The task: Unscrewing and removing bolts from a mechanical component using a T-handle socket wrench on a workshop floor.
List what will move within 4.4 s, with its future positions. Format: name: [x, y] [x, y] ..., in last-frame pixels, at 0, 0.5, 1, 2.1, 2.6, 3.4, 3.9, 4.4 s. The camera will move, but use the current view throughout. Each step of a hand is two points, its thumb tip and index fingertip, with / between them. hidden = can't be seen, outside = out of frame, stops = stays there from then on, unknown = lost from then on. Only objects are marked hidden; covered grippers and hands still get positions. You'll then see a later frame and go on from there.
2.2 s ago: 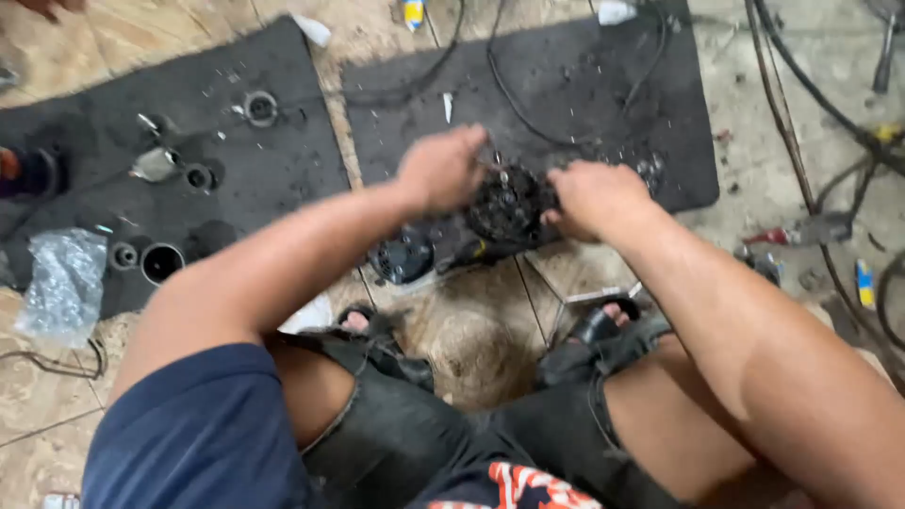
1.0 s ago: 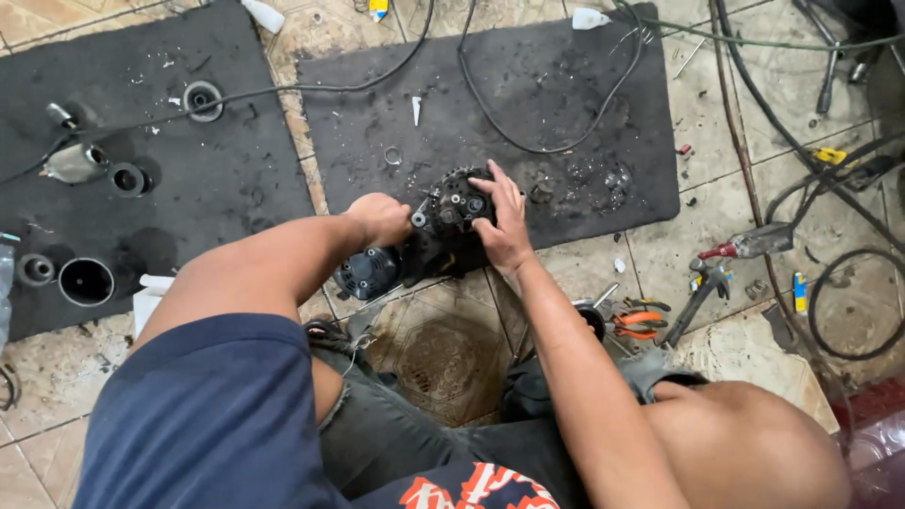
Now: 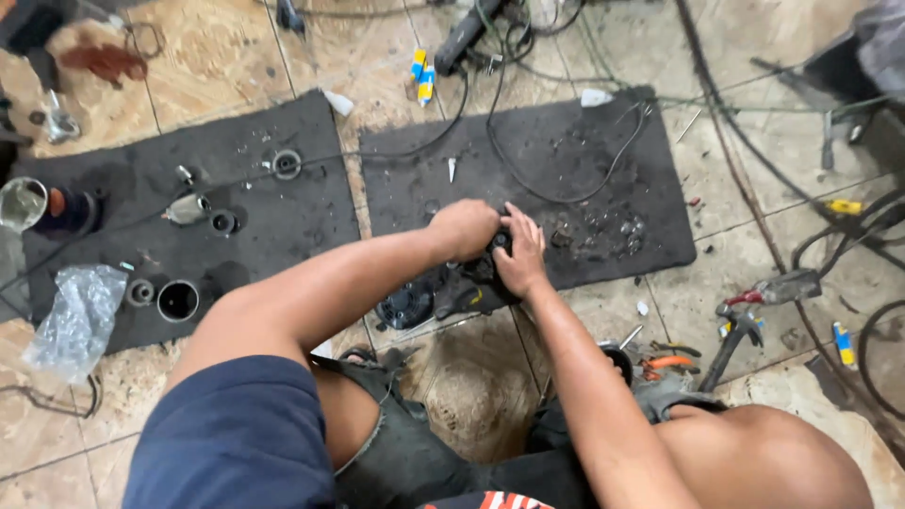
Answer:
black alternator: [488, 254] [491, 238] [493, 239] [495, 241] [494, 238] stops
left hand: [479, 233]/[476, 235] [488, 223]/[487, 226] [497, 232]/[497, 226] [507, 219]/[492, 226] [500, 227]/[495, 219] [497, 224]/[496, 221] [496, 220]/[486, 223] [496, 218]/[486, 222]

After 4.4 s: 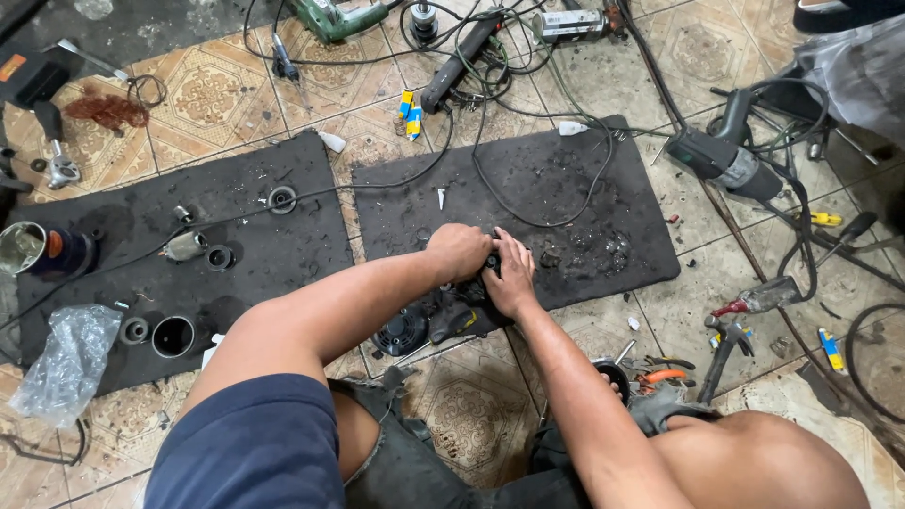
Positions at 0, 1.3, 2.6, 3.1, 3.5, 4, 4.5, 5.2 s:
right hand: [486, 273]/[487, 243] [488, 273]/[487, 242] [494, 280]/[501, 270] [496, 283]/[509, 279] [489, 291]/[507, 285] [487, 290]/[501, 274] [488, 292]/[503, 275] [488, 292]/[494, 270]

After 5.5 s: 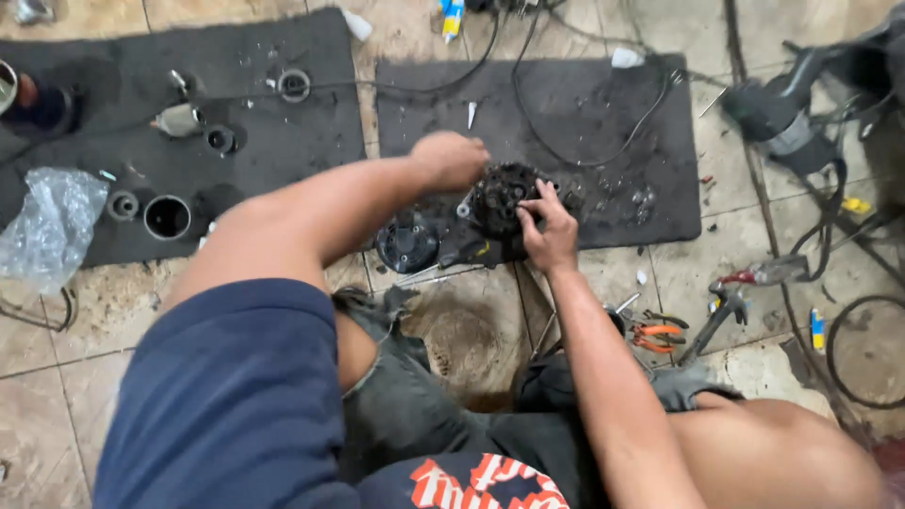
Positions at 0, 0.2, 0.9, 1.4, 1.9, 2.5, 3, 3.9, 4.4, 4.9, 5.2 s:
metal T-handle socket wrench: [544, 336] [544, 336] [544, 336] [544, 336] [528, 329] [514, 322] [510, 246] [576, 134] [565, 143] [573, 148] [570, 154]
left hand: [471, 168]/[462, 173] [403, 177]/[398, 173] [409, 220]/[410, 213] [425, 244]/[418, 251] [524, 294]/[523, 288] [487, 331]/[490, 323] [448, 254]/[435, 252] [552, 153]/[555, 141] [541, 156]/[549, 155] [537, 168]/[543, 170] [529, 155]/[534, 166]
right hand: [519, 211]/[521, 204] [518, 211]/[522, 205] [516, 213]/[522, 210] [517, 217]/[520, 213] [508, 216]/[514, 212] [501, 208]/[510, 205] [516, 193]/[526, 173] [494, 197]/[498, 185] [488, 198]/[495, 188] [489, 196]/[496, 187] [489, 190]/[511, 170]

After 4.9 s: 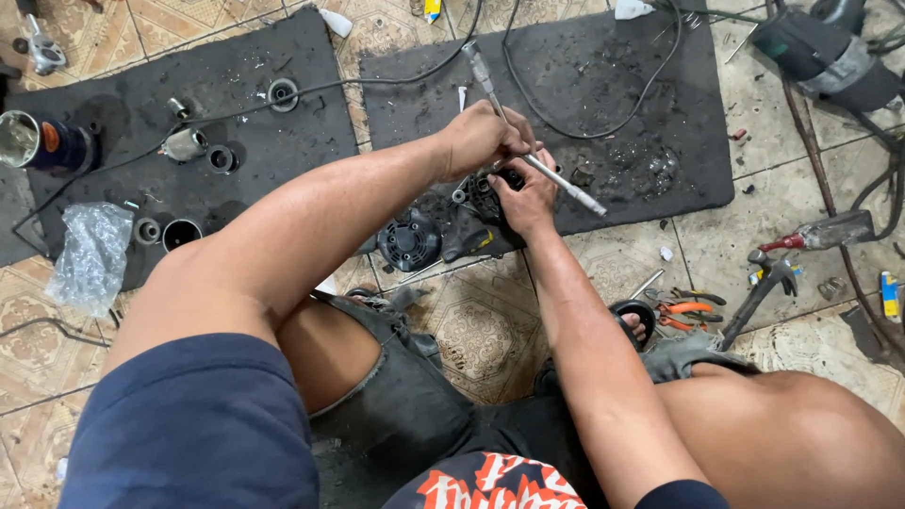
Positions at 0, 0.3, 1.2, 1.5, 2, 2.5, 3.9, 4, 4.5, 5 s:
black alternator: [499, 187] [497, 186] [497, 191] [493, 195] [496, 206] [503, 216] [514, 190] [512, 189] [512, 195] [508, 199]
metal T-handle socket wrench: [518, 144] [527, 146] [518, 113] [513, 116] [522, 137] [541, 132] [520, 124] [518, 134] [530, 151] [529, 151]
left hand: [522, 153]/[530, 153] [518, 136]/[525, 147] [534, 137]/[518, 113] [528, 131]/[519, 125] [523, 153]/[514, 142] [533, 150]/[532, 150] [504, 147]/[500, 134] [504, 152]/[499, 141] [522, 162]/[515, 154] [524, 166]/[518, 157]
right hand: [491, 181]/[498, 171] [490, 175]/[512, 150] [467, 204]/[511, 146] [474, 212]/[489, 155] [481, 228]/[485, 156] [469, 224]/[489, 171] [488, 193]/[495, 190] [501, 194]/[501, 185] [508, 190]/[509, 164] [506, 195]/[511, 178]

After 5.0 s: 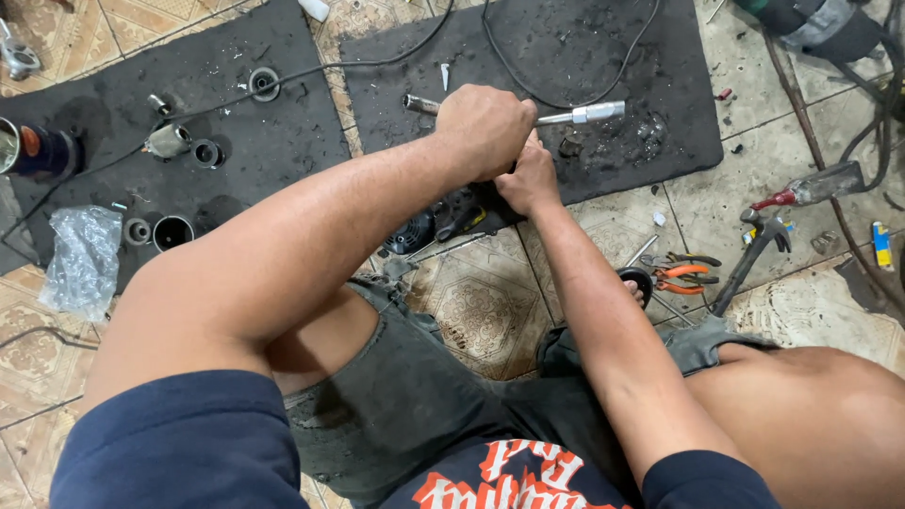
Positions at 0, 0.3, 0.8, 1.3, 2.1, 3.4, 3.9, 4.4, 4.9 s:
black alternator: [498, 173] hidden hidden hidden [492, 171] [503, 139] [505, 167] stops
metal T-handle socket wrench: [509, 116] [519, 125] [509, 127] [507, 119] [521, 138] [561, 135] [574, 182] [570, 178] [541, 99]
left hand: [511, 135]/[504, 127] [526, 132]/[510, 135] [515, 145]/[502, 151] [503, 152]/[500, 148] [544, 135]/[549, 100] [555, 127]/[550, 128] [571, 179]/[567, 180] [568, 170]/[565, 172] [547, 115]/[528, 113]
right hand: [496, 168]/[500, 150] [493, 168]/[499, 146] [494, 170]/[503, 141] [484, 169]/[492, 138] [480, 182]/[479, 142] [514, 164]/[509, 118] [508, 186]/[496, 134] [498, 179]/[483, 155] [533, 193]/[496, 149]

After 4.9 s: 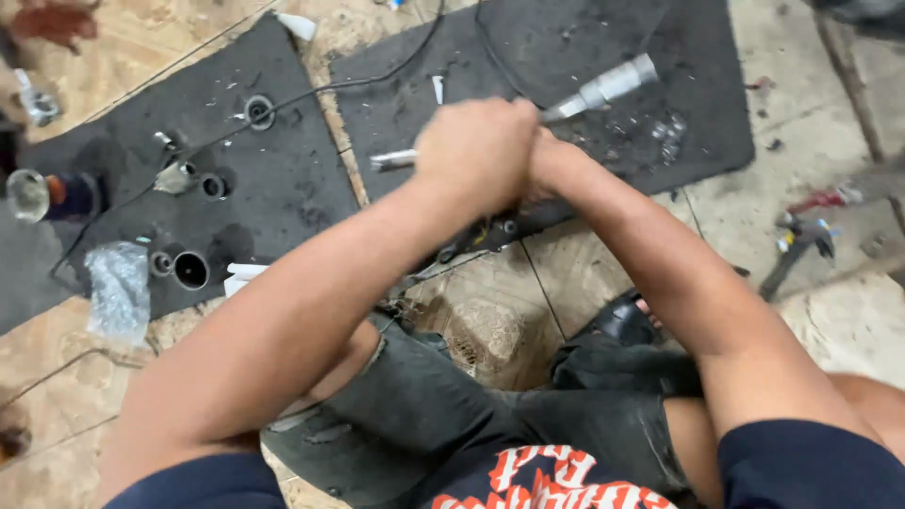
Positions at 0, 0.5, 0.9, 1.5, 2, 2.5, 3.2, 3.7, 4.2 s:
black alternator: [493, 183] [484, 181] [474, 183] [482, 203] [479, 200] [481, 188] [484, 186] [484, 195] [482, 165]
metal T-handle socket wrench: [512, 127] [457, 93] [464, 96] [492, 115] [507, 103] [476, 112] [480, 108] [471, 131] [429, 125]
left hand: [517, 146]/[501, 141] [455, 118]/[450, 114] [456, 130]/[459, 125] [490, 123]/[485, 128] [509, 116]/[502, 123] [473, 130]/[472, 139] [480, 116]/[479, 119] [470, 141]/[467, 138] [430, 145]/[427, 133]
right hand: [523, 208]/[483, 163] [496, 194]/[483, 144] [483, 167]/[491, 131] [481, 161]/[493, 130] [453, 171]/[499, 118] [463, 194]/[483, 133] [480, 212]/[484, 142] [493, 222]/[477, 159] [471, 203]/[487, 122]

